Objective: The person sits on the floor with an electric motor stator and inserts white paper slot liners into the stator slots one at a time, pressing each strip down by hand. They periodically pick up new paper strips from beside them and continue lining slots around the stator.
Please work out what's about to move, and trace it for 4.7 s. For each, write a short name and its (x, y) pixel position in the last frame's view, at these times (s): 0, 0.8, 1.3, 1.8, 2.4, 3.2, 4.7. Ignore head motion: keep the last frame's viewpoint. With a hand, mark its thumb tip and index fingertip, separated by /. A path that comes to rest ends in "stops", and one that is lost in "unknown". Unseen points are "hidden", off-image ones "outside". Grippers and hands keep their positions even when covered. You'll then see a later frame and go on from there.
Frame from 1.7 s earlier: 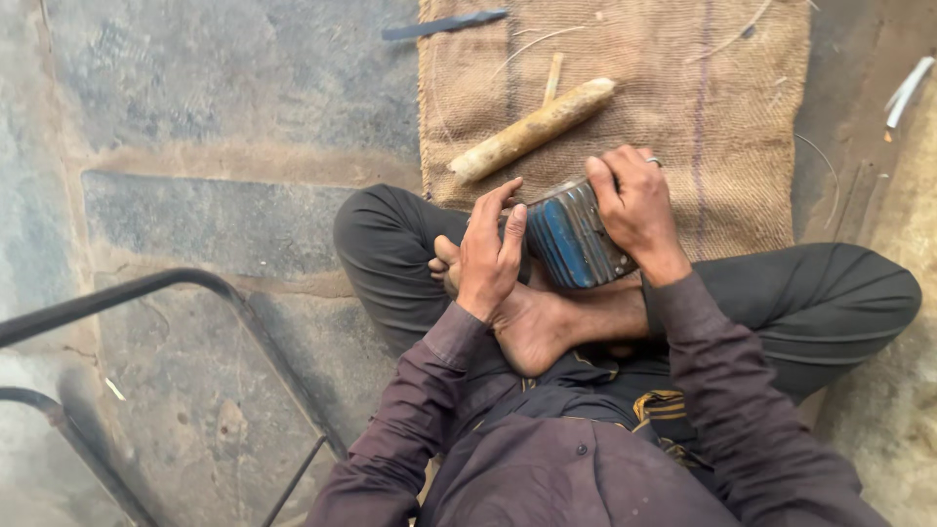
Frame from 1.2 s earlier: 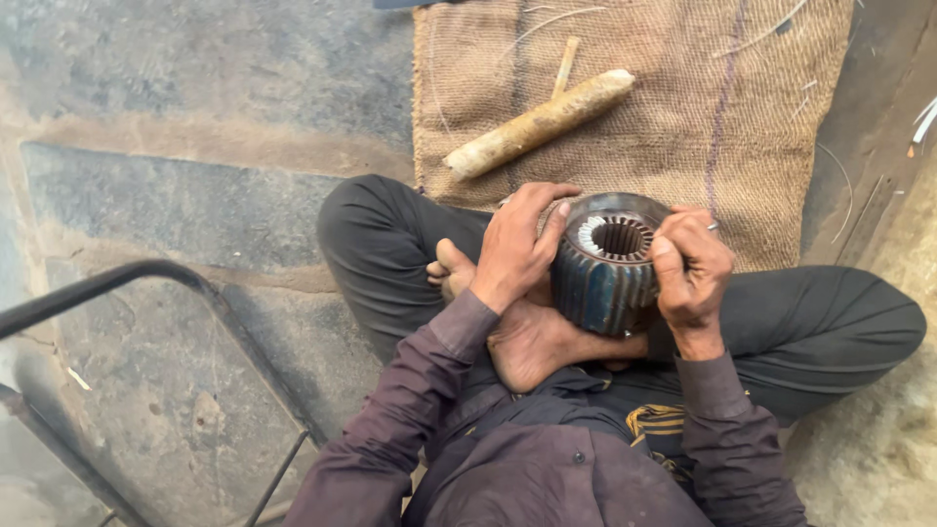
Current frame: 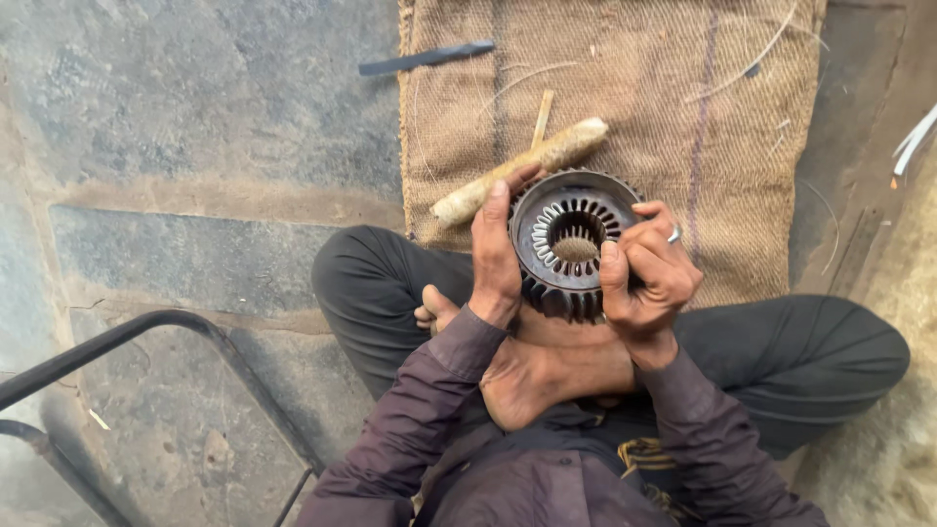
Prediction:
blue finned motor stator: (577, 242) (544, 248) (543, 234) (538, 234) (536, 233) (540, 234) (549, 234)
left hand: (492, 189)/(534, 171) (503, 217)/(514, 204) (505, 203)/(518, 194) (507, 202)/(503, 198) (520, 208)/(501, 204) (504, 222)/(516, 196) (547, 307)/(509, 169)
right hand: (610, 240)/(618, 265) (552, 267)/(570, 277) (544, 249)/(572, 261) (540, 251)/(567, 265) (539, 244)/(567, 259) (548, 250)/(573, 264) (642, 238)/(601, 222)

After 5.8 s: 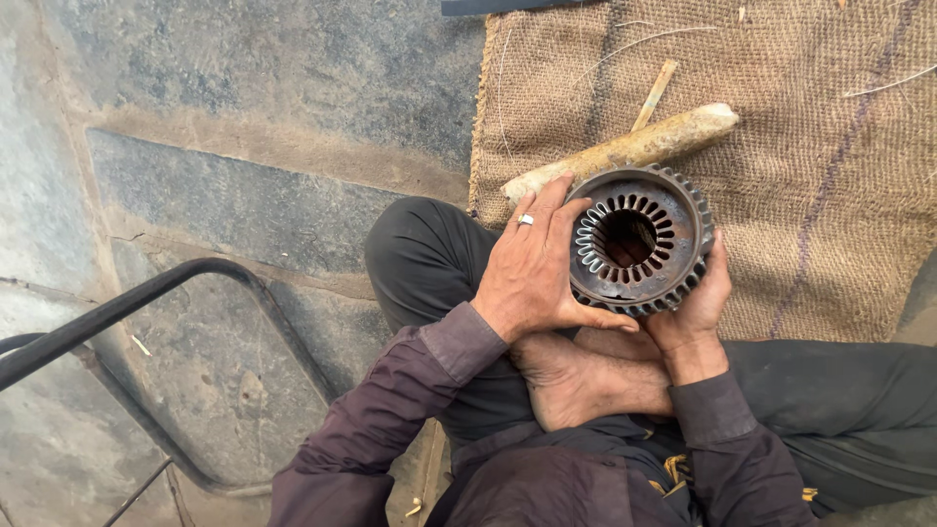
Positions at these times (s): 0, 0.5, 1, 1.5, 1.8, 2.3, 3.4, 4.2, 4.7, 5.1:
blue finned motor stator: (638, 242) (636, 239) (634, 238) (632, 236) (631, 235) (632, 234) (632, 229) (632, 226) stops
left hand: (625, 331)/(578, 193) (622, 328)/(579, 194) (620, 325)/(585, 192) (619, 319)/(596, 189) (618, 316)/(597, 191) (622, 317)/(597, 188) (620, 311)/(595, 182) (620, 309)/(597, 182) (621, 306)/(592, 172) (621, 305)/(595, 174)

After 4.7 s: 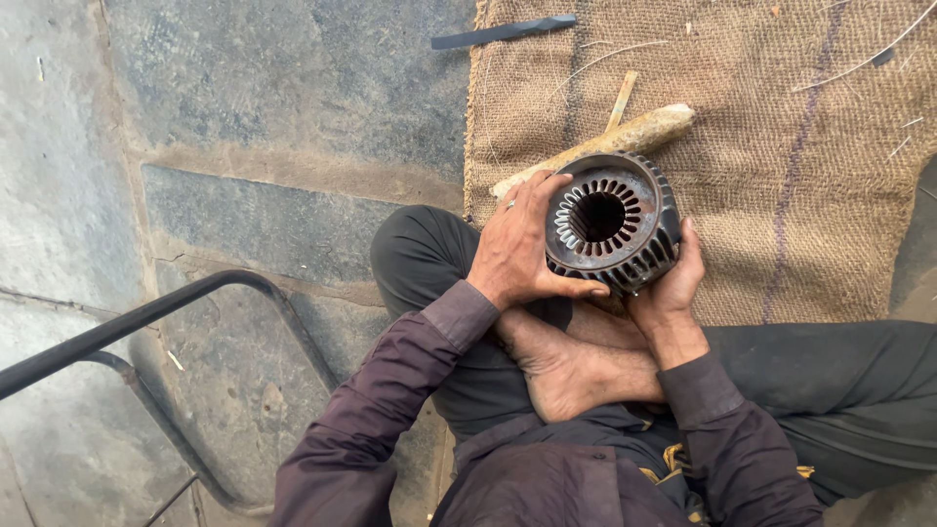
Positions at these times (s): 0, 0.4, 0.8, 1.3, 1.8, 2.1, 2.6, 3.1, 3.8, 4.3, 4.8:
blue finned motor stator: (611, 224) (613, 221) (616, 227) (613, 223) (611, 220) (611, 219) (612, 218) (612, 218) (613, 218) (622, 254) (633, 223)
left hand: (601, 293)/(564, 174) (601, 293)/(567, 175) (605, 300)/(571, 196) (598, 291)/(566, 176) (596, 287)/(564, 171) (595, 287)/(564, 170) (595, 285)/(564, 189) (598, 286)/(553, 185) (599, 286)/(569, 168) (606, 260)/(585, 157) (640, 295)/(634, 206)
right hand: (693, 220)/(642, 200) (694, 220)/(645, 198) (693, 224)/(650, 200) (691, 225)/(638, 204) (689, 221)/(637, 200) (691, 220)/(637, 200) (692, 218)/(639, 196) (693, 218)/(639, 198) (692, 220)/(652, 201) (690, 265)/(648, 243) (713, 241)/(661, 218)

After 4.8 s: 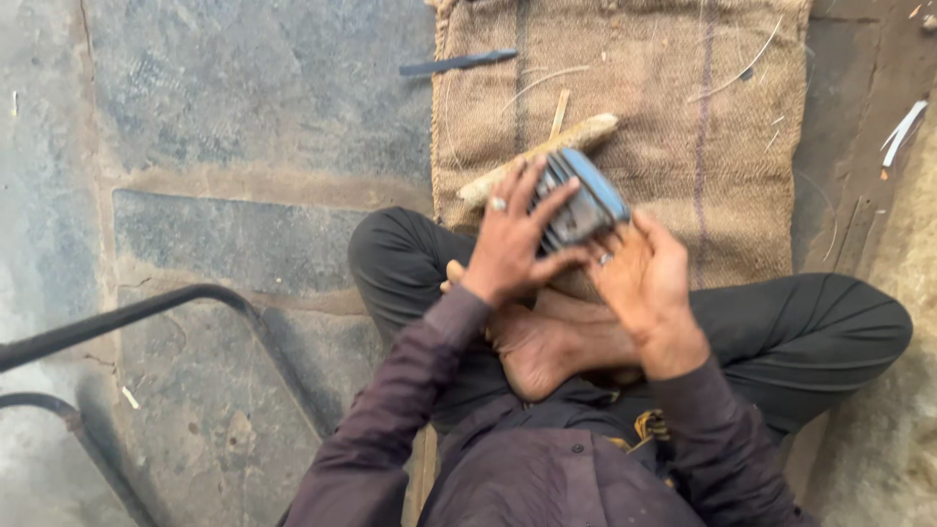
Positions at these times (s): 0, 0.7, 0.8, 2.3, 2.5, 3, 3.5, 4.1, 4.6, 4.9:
blue finned motor stator: (575, 201) (547, 191) (547, 191) (546, 189) (545, 189) (546, 194) (540, 192) stops
white paper slot liner strip: hidden hidden hidden hidden hidden hidden hidden (614, 257) (626, 260) (594, 287)
left hand: (588, 258)/(573, 180) (533, 184)/(530, 135) (533, 183)/(530, 133) (534, 184)/(531, 135) (533, 183)/(529, 133) (531, 179)/(529, 129) (529, 175)/(528, 124) (452, 219)/(451, 187) (560, 303)/(558, 274) (582, 300)/(585, 271)
right hand: (640, 212)/(598, 200) (574, 245)/(579, 236) (565, 234)/(570, 226) (551, 228)/(563, 224) (564, 246)/(571, 237) (536, 264)/(546, 228) (574, 270)/(581, 247) (612, 263)/(624, 246) (623, 271)/(639, 257) (596, 303)/(607, 283)

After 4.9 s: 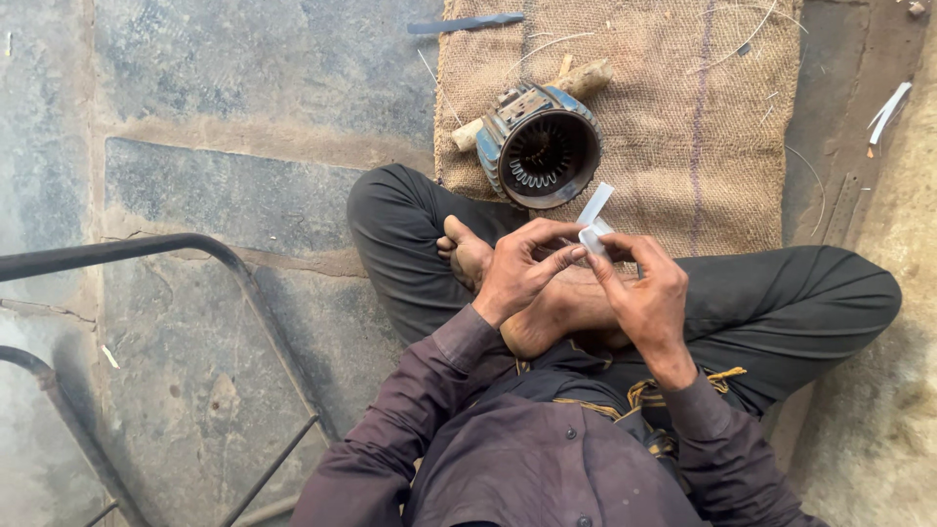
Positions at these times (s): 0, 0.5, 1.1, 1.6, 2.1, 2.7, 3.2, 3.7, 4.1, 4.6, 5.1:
blue finned motor stator: (539, 146) (539, 146) (547, 147) (592, 161) (586, 152) stops
white paper slot liner strip: (591, 242) (631, 247) hidden hidden hidden (692, 217) (591, 244) (586, 240) (595, 238) (614, 171) (613, 172)
left hand: (579, 255)/(582, 228) (525, 207)/(524, 191) (499, 57)/(513, 103) (538, 67)/(560, 82) (501, 100)/(519, 82) (506, 159)/(512, 143) (575, 250)/(582, 236) (577, 247)/(581, 234) (586, 238)/(590, 227) (550, 192)/(553, 180) (548, 191)/(553, 181)
right hand: (593, 256)/(604, 238) (627, 242)/(627, 218) (577, 121)/(587, 87) (628, 142)/(640, 115) (690, 137)/(673, 152) (664, 203)/(681, 199) (588, 248)/(590, 208) (591, 250)/(588, 240) (603, 243)/(603, 234) (612, 181)/(621, 176) (613, 181)/(621, 179)

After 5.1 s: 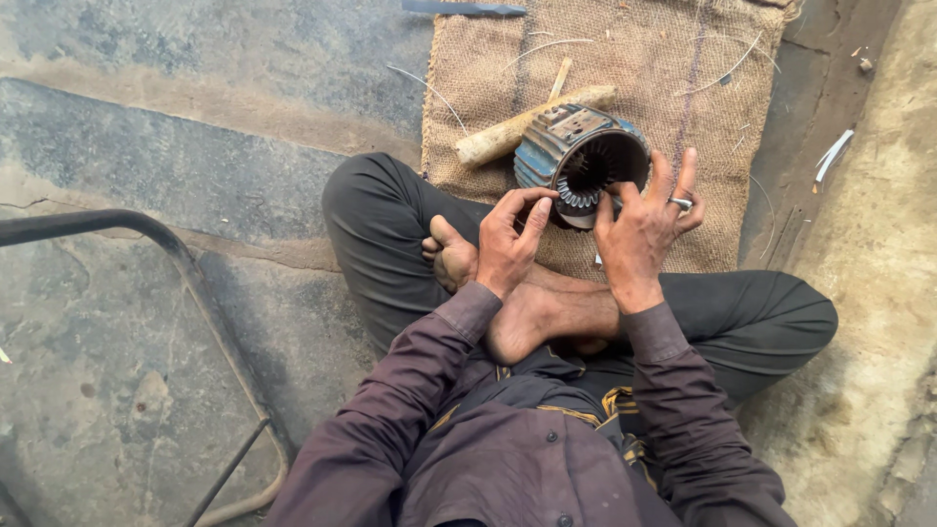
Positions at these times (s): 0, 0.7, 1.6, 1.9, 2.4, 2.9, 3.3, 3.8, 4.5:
right hand: (603, 197)/(611, 195) (600, 197)/(606, 192) (612, 209)/(605, 195) (602, 196)/(610, 176) (614, 214)/(627, 202) (605, 234)/(652, 201) (606, 244)/(643, 211) (601, 244)/(642, 207) (607, 202)/(617, 198)

